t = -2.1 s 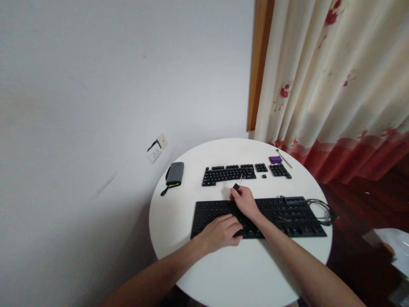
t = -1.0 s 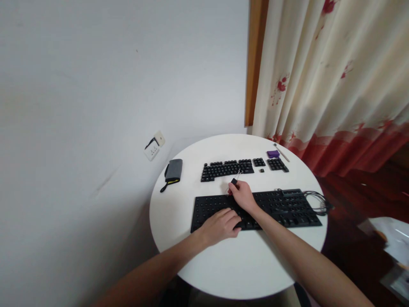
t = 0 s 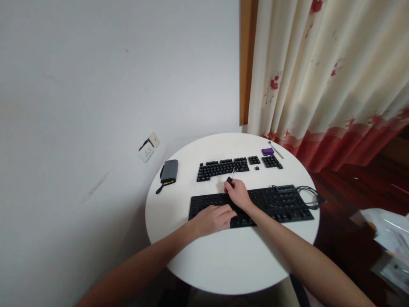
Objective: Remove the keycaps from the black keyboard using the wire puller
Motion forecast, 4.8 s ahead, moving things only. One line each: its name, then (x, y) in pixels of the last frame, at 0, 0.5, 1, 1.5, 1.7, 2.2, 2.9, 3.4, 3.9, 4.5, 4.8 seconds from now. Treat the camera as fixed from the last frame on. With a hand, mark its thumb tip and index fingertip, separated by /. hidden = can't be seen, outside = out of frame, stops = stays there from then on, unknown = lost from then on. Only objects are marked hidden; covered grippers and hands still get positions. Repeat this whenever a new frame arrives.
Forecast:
wire keycap puller: (229, 181) (231, 179) (246, 168) (252, 165) (251, 166) (250, 166) (249, 167) (249, 167) (249, 166) (248, 175) (259, 192)
black spacebar keycap: (227, 220) (198, 186) (216, 185) (225, 181) (224, 180) (223, 179) (222, 177) stops
left hand: (228, 218)/(235, 217) (198, 186)/(201, 182) (215, 186)/(220, 179) (224, 184)/(225, 175) (218, 182)/(218, 178) (218, 180)/(219, 180) (217, 179)/(218, 178) (217, 179)/(217, 177) (217, 178)/(217, 175) (220, 196)/(226, 197) (234, 236)/(242, 210)
right hand: (225, 183)/(225, 190) (226, 180)/(226, 188) (240, 166)/(237, 176) (246, 163)/(243, 171) (246, 163)/(242, 172) (244, 164)/(241, 173) (243, 164)/(240, 173) (243, 165)/(240, 174) (243, 164)/(240, 173) (242, 178)/(244, 180) (253, 194)/(255, 198)

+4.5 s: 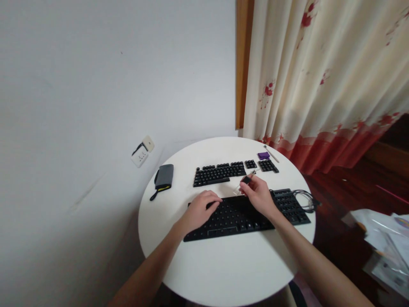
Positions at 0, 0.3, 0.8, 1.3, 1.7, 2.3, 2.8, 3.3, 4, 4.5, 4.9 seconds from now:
wire keycap puller: (247, 180) (257, 197) (242, 208) (233, 224) (233, 214) (236, 212) (244, 202) (255, 195) stops
black keyboard: (248, 213) (247, 214) (234, 215) stops
small black keycap: (242, 228) (242, 228) (242, 228) (238, 228) (236, 228) (232, 228) (234, 221) (233, 208) (232, 179) stops
left hand: (219, 202)/(224, 203) (233, 244)/(241, 216) (220, 238)/(228, 218) (234, 240)/(231, 229) (233, 235)/(232, 229) (233, 235)/(230, 229) (234, 226)/(235, 222) (235, 210)/(236, 206) (236, 182)/(235, 180) stops
right hand: (241, 183)/(242, 186) (251, 199)/(253, 203) (238, 212)/(238, 216) (231, 229)/(232, 234) (231, 218)/(236, 226) (231, 214)/(235, 222) (239, 203)/(240, 211) (250, 194)/(249, 201) stops

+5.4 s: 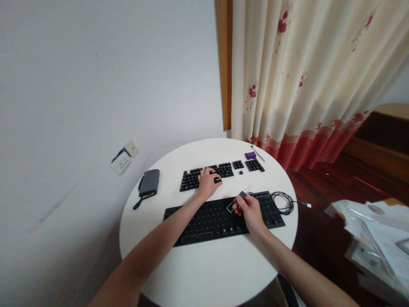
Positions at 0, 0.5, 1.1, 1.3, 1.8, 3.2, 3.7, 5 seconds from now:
wire keycap puller: (242, 195) (243, 196) (241, 206) (228, 214) (224, 222) (224, 222) (227, 226) (234, 209)
small black keycap: (224, 230) (224, 230) (224, 230) (224, 230) hidden hidden hidden (222, 216)
left hand: (221, 183)/(220, 179) (221, 182)/(219, 172) (227, 227)/(228, 219) (220, 211)/(225, 215) (218, 229)/(220, 230) (223, 238)/(223, 233) (228, 241)/(223, 231) (228, 224)/(225, 220)
right hand: (236, 195)/(236, 202) (238, 195)/(237, 201) (236, 210)/(237, 216) (225, 219)/(231, 225) (222, 228)/(223, 234) (222, 228)/(222, 232) (225, 232)/(224, 237) (229, 212)/(230, 222)

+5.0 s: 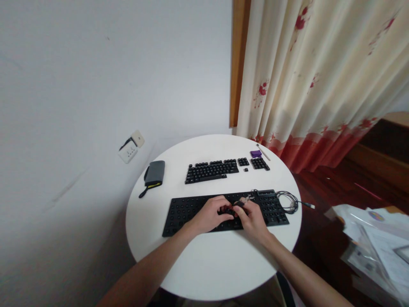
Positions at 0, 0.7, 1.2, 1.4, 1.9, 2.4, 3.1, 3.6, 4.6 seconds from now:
wire keycap puller: (240, 204) (250, 198) (253, 199) (252, 199) (250, 201) (249, 201) (242, 207) (241, 217) (248, 199)
small black keycap: (228, 210) (228, 204) (227, 177) (230, 176) stops
left hand: (233, 218)/(230, 214) (234, 210)/(233, 202) (231, 181)/(231, 177) (234, 179)/(234, 178) (232, 176)/(230, 175) (231, 176)/(229, 174) (234, 191)/(235, 194) (231, 207)/(238, 210) (240, 230)/(236, 225)
right hand: (235, 206)/(236, 215) (247, 198)/(241, 204) (249, 198)/(242, 204) (248, 199)/(242, 204) (245, 201)/(240, 208) (245, 202)/(239, 208) (239, 211)/(242, 215) (237, 222)/(237, 227) (245, 198)/(246, 207)

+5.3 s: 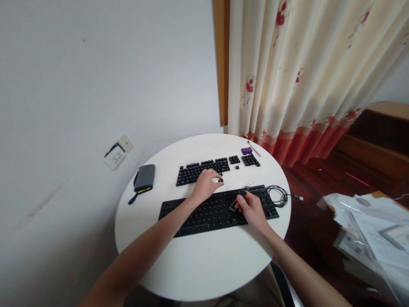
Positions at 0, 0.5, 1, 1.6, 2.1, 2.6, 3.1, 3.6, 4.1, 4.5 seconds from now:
wire keycap puller: (241, 195) (241, 198) (240, 197) (241, 197) (248, 198) (239, 206) (238, 208) (239, 206) (236, 214) (240, 211)
small black keycap: (220, 180) (226, 173) stops
left hand: (224, 184)/(223, 181) (230, 175)/(228, 173) (228, 175)/(227, 171) (227, 173)/(225, 170) (234, 211)/(235, 210) (235, 235)/(236, 218) (237, 229)/(235, 219) (235, 225)/(234, 219) stops
right hand: (237, 195)/(238, 204) (237, 197)/(238, 206) (237, 197)/(238, 206) (238, 197)/(239, 205) (246, 199)/(245, 205) (235, 212)/(236, 217) (235, 213)/(236, 220) (236, 210)/(237, 217) (235, 218)/(235, 223) (237, 214)/(238, 222)

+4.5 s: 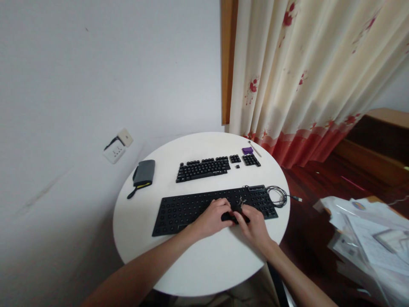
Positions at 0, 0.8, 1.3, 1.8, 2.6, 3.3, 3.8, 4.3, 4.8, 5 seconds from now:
wire keycap puller: (240, 210) (241, 216) (242, 213) (245, 215) (250, 214) (250, 212) (255, 209) stops
small black keycap: hidden hidden hidden (235, 218) (233, 207) (233, 207) (226, 185) (231, 172) (229, 170) (228, 170)
left hand: (234, 223)/(233, 218) (231, 223)/(234, 218) (233, 223)/(233, 219) (234, 223)/(235, 217) (234, 213)/(235, 205) (232, 211)/(237, 207) (227, 188)/(229, 186) (234, 175)/(233, 174) (231, 171)/(231, 171) (231, 171)/(231, 171)
right hand: (237, 213)/(237, 221) (236, 216)/(241, 229) (237, 212)/(240, 223) (241, 209)/(242, 220) (244, 213)/(237, 210) (244, 210)/(238, 210) (249, 207)/(240, 209) stops

